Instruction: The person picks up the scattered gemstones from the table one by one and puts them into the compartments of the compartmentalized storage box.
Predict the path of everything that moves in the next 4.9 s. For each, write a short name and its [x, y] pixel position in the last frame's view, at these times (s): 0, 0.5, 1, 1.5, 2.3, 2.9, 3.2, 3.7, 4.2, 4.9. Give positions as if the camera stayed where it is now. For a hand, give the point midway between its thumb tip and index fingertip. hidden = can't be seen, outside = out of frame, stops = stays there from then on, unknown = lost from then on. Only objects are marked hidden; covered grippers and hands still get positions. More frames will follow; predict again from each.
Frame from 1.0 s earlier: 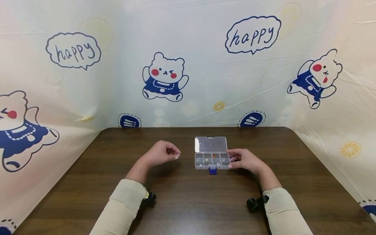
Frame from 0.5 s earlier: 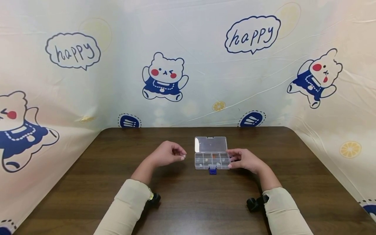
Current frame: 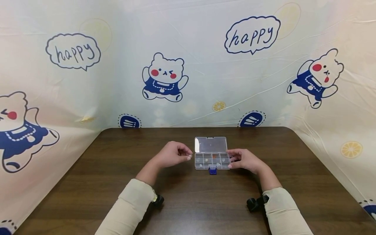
small clear gemstone: [190, 156] [197, 156] [203, 158] [208, 158] [218, 158] [223, 160] hidden hidden hidden hidden
left hand: [185, 158] [192, 158] [198, 159] [203, 159] [213, 158] [219, 161] [219, 162] [218, 161] [214, 160] [206, 158]

